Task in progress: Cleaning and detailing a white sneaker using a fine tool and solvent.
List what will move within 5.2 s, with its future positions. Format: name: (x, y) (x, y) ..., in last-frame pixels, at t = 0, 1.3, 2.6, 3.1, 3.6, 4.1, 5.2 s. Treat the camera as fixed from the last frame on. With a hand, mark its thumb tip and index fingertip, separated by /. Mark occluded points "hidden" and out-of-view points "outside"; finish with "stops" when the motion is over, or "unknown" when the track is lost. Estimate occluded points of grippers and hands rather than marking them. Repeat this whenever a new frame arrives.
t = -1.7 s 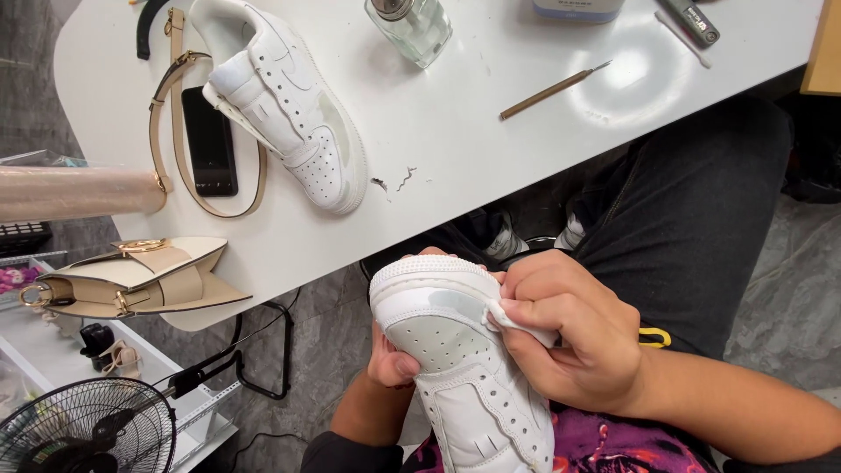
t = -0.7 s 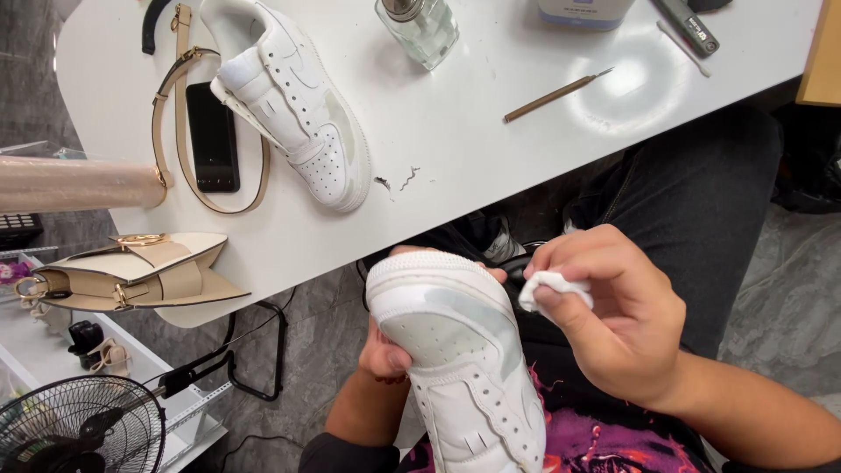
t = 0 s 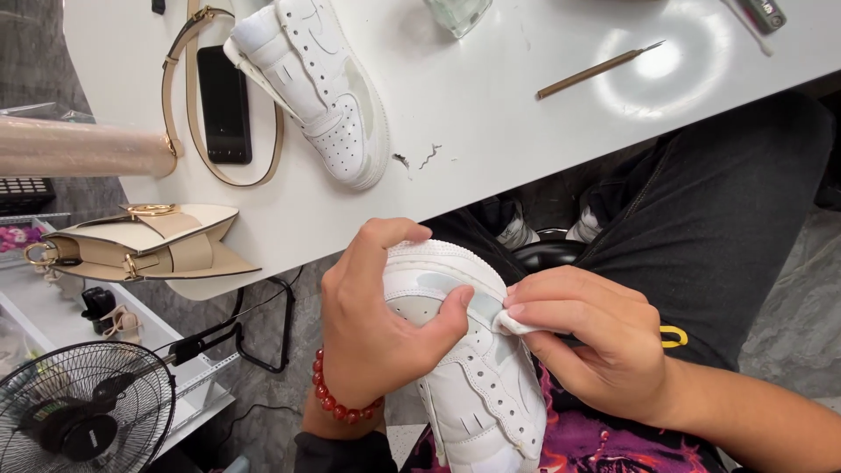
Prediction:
white sneaker with grey toe patch: (473, 368) (481, 370) (499, 375) (490, 373) (474, 374) (490, 367) (480, 389)
small white cleaning pad: (518, 322) (517, 307) (517, 303) (513, 291) (548, 319) (536, 306) (538, 317)
left hand: (461, 286)/(411, 231) (467, 305)/(451, 250) (472, 314)/(461, 257) (463, 303)/(450, 248) (443, 327)/(428, 259) (389, 338)/(447, 249) (400, 321)/(470, 263)
right hand: (515, 319)/(519, 302) (501, 305)/(504, 285) (511, 304)/(508, 285) (505, 294)/(497, 275) (535, 327)/(530, 314) (519, 310)/(527, 292) (512, 320)/(521, 307)

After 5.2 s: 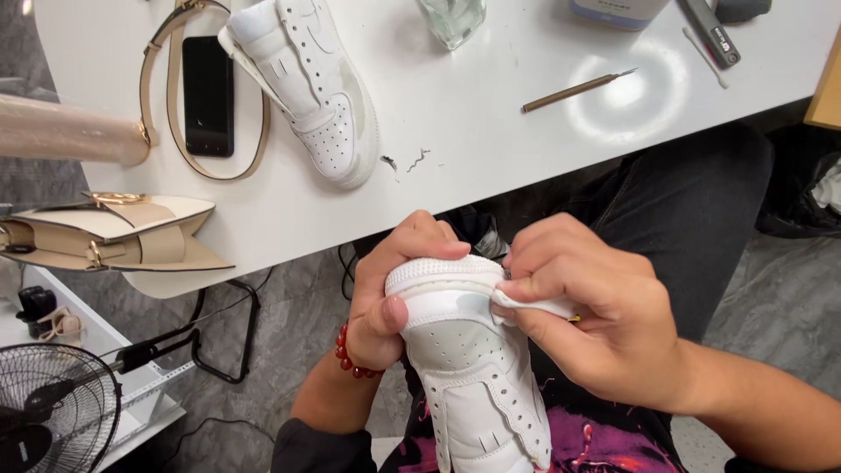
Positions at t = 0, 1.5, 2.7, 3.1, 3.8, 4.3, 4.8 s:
white sneaker with grey toe patch: (470, 374) (439, 322) (432, 328) (437, 325) (486, 307) (498, 281) (475, 317)
small white cleaning pad: (528, 304) (493, 304) (522, 269) (498, 309) (575, 237) (602, 230) (497, 339)
left hand: (391, 304)/(460, 250) (325, 246)/(397, 202) (319, 258)/(393, 220) (321, 258)/(392, 215) (409, 221)/(457, 174) (460, 226)/(438, 138) (479, 268)/(453, 174)
right hand: (502, 307)/(513, 293) (512, 319)/(500, 301) (529, 274)/(531, 264) (516, 303)/(509, 283) (579, 239)/(580, 231) (602, 234)/(607, 228) (519, 337)/(503, 324)

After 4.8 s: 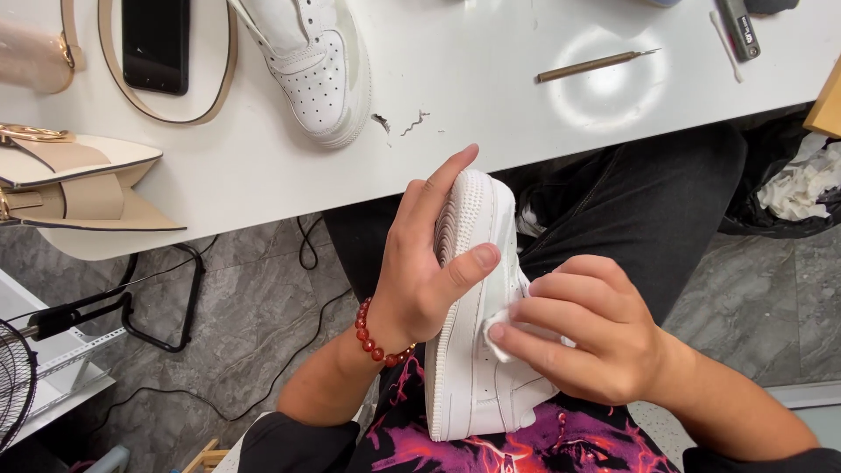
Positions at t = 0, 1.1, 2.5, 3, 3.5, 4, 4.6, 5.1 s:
small white cleaning pad: (502, 332) (496, 336) (504, 313) (503, 314) (512, 320) (505, 315) (500, 318) (506, 304)
left hand: (491, 256)/(464, 151) (499, 254)/(470, 166) (497, 243)/(468, 166) (486, 237)/(466, 168) (461, 223)/(464, 163) (476, 227)/(465, 166) stops
right hand: (522, 331)/(513, 318) (506, 357)/(494, 334) (524, 348)/(493, 312) (518, 342)/(495, 313) (535, 326)/(524, 305) (532, 341)/(498, 319) (522, 342)/(498, 314) (526, 349)/(501, 314)

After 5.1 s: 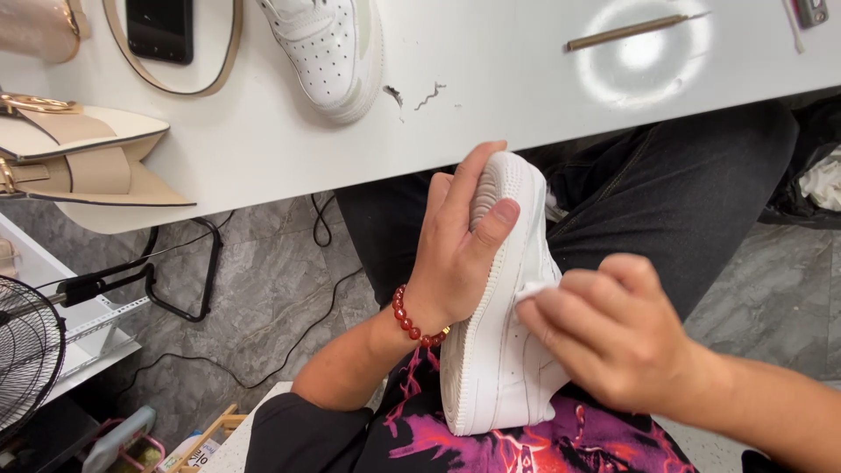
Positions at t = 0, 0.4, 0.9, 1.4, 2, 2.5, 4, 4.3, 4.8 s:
white sneaker with grey toe patch: (502, 300) (501, 303) (505, 298) (541, 315) (576, 324) (564, 330) (587, 346) (579, 346) (576, 345)
small white cleaning pad: (531, 293) (528, 303) (521, 307) (562, 224) (584, 218) (574, 180) (609, 201) (583, 240) (585, 212)
left hand: (510, 208)/(496, 148) (507, 208)/(497, 149) (496, 214)/(495, 145) (503, 234)/(498, 148) (531, 261)/(522, 156) (514, 254)/(512, 160) (533, 285)/(526, 166) (536, 274)/(524, 165) (535, 279)/(523, 168)
right hand: (550, 340)/(525, 303) (544, 338)/(522, 309) (534, 333)/(521, 303) (552, 270)/(555, 234) (570, 245)/(592, 217) (580, 197)/(577, 180) (595, 214)/(593, 202) (585, 254)/(586, 239) (592, 236)/(595, 221)

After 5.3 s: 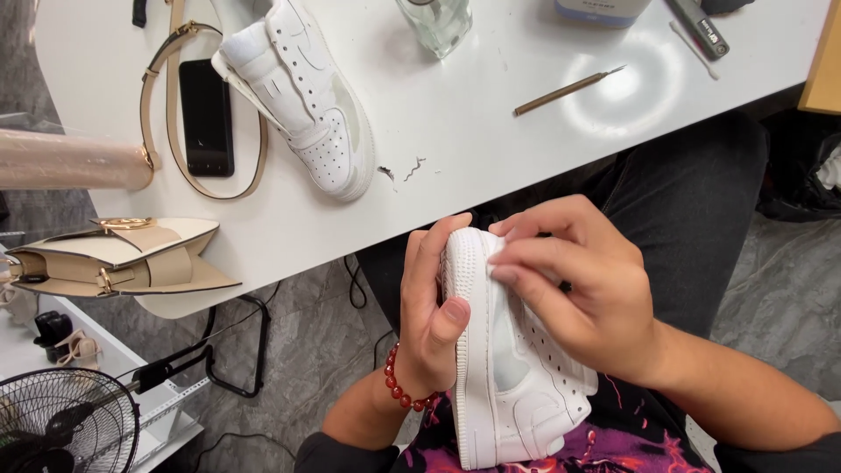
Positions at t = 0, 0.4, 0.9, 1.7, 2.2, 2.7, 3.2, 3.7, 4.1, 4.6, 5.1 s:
white sneaker with grey toe patch: (510, 355) (513, 356) (516, 351) (485, 313) (508, 299) (522, 304) (529, 302) (527, 301) (532, 298) stops
small white cleaning pad: (497, 260) (509, 250) (498, 255) (552, 250) (545, 332) (543, 353) (528, 350) (549, 345) (548, 350) (565, 352) (561, 347)
left hand: (459, 302)/(460, 219) (461, 298)/(467, 220) (461, 293)/(468, 219) (425, 293)/(403, 204) (522, 386)/(435, 311) (546, 387)/(482, 313) (551, 380)/(493, 309) (554, 374)/(493, 304) (560, 379)/(505, 312) (553, 381)/(495, 307) (552, 384)/(494, 307)
right hand: (505, 274)/(501, 261) (515, 268)/(512, 257) (510, 264)/(505, 251) (561, 257)/(539, 221) (554, 338)/(542, 315) (543, 358)/(530, 341) (524, 350)/(515, 332) (537, 347)/(529, 334) (531, 358)/(538, 345) (551, 366)/(545, 346) (557, 357)/(545, 342)

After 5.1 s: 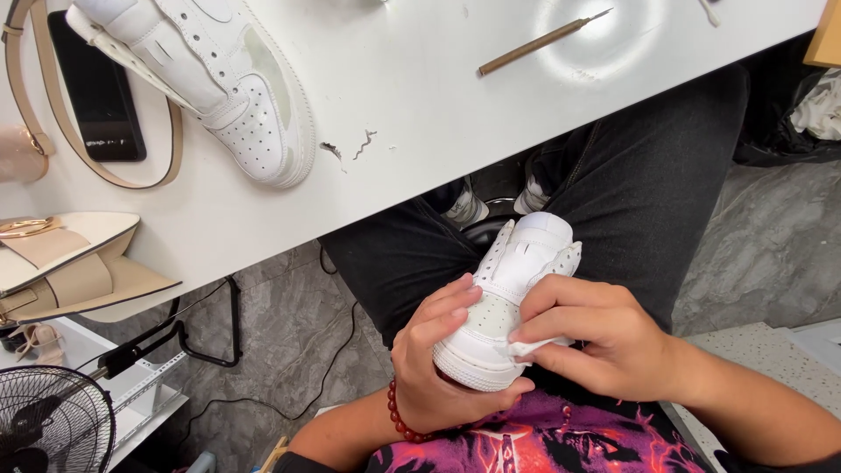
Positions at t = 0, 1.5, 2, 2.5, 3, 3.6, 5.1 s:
small white cleaning pad: (536, 346) (514, 363) (496, 363) (502, 353) (497, 359) (495, 360) hidden
left hand: (527, 384)/(460, 309) (521, 374)/(454, 321) (522, 371)/(455, 325) (531, 367)/(460, 318) (533, 371)/(463, 318) (533, 371)/(462, 321) (524, 367)/(464, 316)
right hand: (533, 355)/(519, 342) (509, 373)/(495, 357) (503, 368)/(490, 352) (505, 365)/(491, 345) (507, 366)/(498, 351) (509, 362)/(496, 346) (505, 359)/(501, 345)

